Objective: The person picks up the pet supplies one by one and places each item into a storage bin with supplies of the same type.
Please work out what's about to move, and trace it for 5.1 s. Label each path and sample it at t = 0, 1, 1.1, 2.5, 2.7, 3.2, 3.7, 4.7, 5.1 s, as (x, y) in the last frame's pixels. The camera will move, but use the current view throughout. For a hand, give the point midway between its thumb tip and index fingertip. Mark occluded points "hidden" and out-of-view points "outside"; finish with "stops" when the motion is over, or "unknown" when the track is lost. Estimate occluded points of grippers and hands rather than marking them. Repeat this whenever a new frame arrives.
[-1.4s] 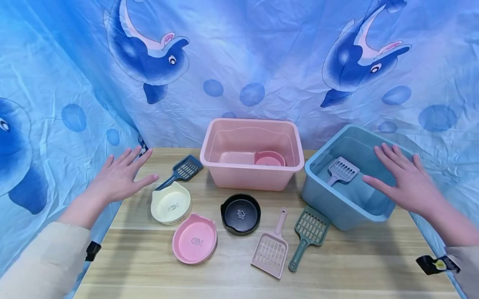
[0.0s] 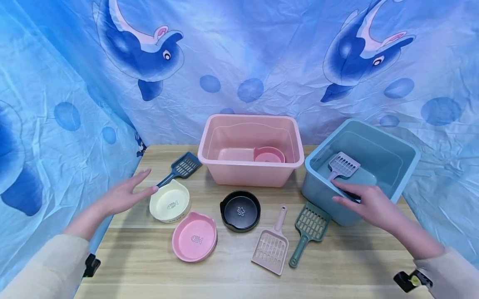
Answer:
left hand: (146, 179) (147, 183) (147, 184) (142, 192) (144, 194) (146, 198) (146, 199) (146, 204) (146, 207)
right hand: (330, 191) (332, 190) (331, 191) (330, 192) (330, 192) (330, 191) (338, 192) (357, 207) (357, 206)

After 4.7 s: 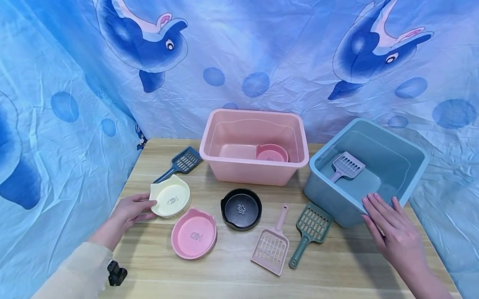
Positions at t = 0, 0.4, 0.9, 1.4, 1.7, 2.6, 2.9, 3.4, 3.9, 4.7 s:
cream cat-ear pet bowl: (170, 198) (170, 198) (170, 198) (169, 198) (166, 195) (155, 174) (165, 148) (221, 126) (237, 137) (238, 148)
left hand: (146, 200) (146, 202) (145, 202) (143, 202) (141, 198) (127, 170) (137, 140) (200, 113) (223, 122) (227, 132)

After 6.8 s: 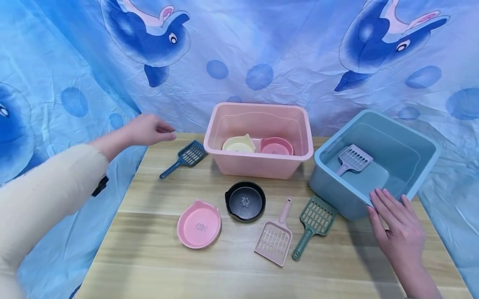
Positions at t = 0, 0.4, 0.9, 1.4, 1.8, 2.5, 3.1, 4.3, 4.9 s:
pink cat-ear pet bowl: (199, 225) (199, 225) (199, 225) (199, 225) (199, 225) (199, 227) (195, 220) (222, 132) (236, 130)
left hand: (170, 134) (157, 176) (164, 209) (175, 214) (183, 213) (183, 217) (179, 208) (212, 111) (227, 113)

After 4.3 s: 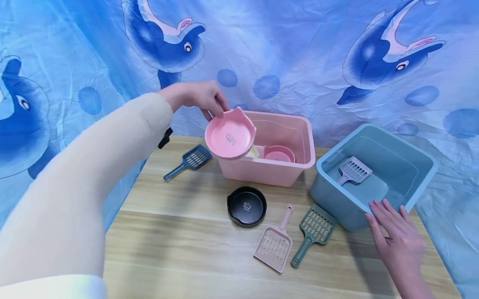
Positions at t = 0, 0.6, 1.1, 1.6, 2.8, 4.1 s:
pink cat-ear pet bowl: (230, 135) (242, 135) (243, 145) stops
left hand: (222, 116) (234, 119) (235, 131) (235, 134) (230, 115) (209, 183)

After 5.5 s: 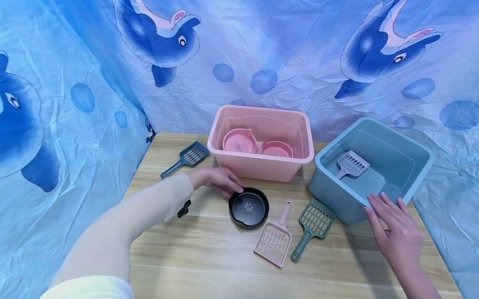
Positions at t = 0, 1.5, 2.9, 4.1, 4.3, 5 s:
black pet bowl: (249, 208) (245, 205) (267, 131) (269, 137) (269, 140) (273, 147)
left hand: (238, 191) (231, 194) (252, 112) (257, 121) stops

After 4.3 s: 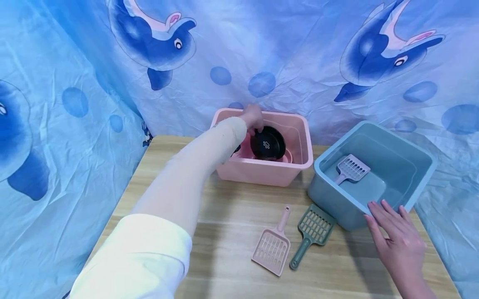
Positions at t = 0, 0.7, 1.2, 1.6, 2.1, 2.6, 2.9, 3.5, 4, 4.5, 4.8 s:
left hand: (257, 126) (258, 126) (242, 120) (224, 121) (209, 131) (185, 139) (170, 148) (165, 165) (164, 170) (167, 171) (168, 171)

